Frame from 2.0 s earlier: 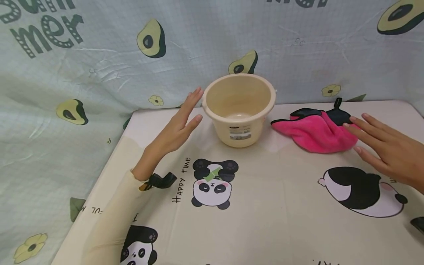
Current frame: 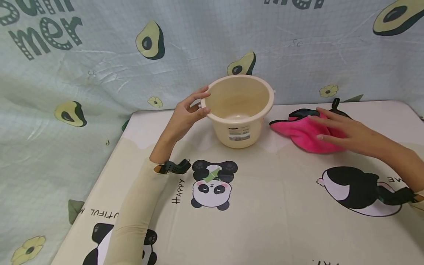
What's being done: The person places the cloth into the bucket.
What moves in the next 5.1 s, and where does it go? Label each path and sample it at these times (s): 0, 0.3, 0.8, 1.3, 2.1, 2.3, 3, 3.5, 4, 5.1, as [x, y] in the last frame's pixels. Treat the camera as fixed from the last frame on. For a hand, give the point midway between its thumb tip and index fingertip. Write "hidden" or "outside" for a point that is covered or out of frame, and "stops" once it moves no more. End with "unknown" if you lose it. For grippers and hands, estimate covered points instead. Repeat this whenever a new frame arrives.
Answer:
pink and black cloth: [315, 131] [314, 131] [313, 130] [312, 130] [314, 123] [313, 116] [313, 104] [314, 114] [322, 102] [323, 97]
right hand: [311, 129] [307, 132] [305, 134] [306, 136] [311, 116] [314, 109] [314, 119] [312, 113] [318, 111] [321, 105]

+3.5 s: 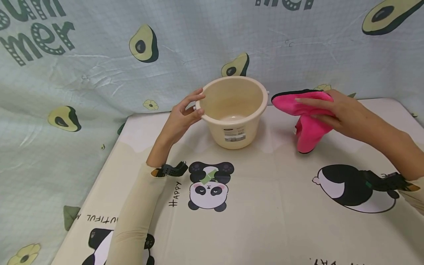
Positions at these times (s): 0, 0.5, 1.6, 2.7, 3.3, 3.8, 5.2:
pink and black cloth: [307, 113] [314, 102] [315, 97] [312, 80] [308, 58] [296, 43] [240, 57]
right hand: [305, 113] [311, 110] [314, 105] [311, 89] [307, 65] [298, 48] [239, 63]

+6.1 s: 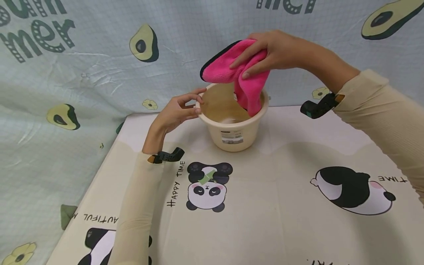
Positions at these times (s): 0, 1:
pink and black cloth: [240, 71] [235, 101]
right hand: [236, 74] [235, 90]

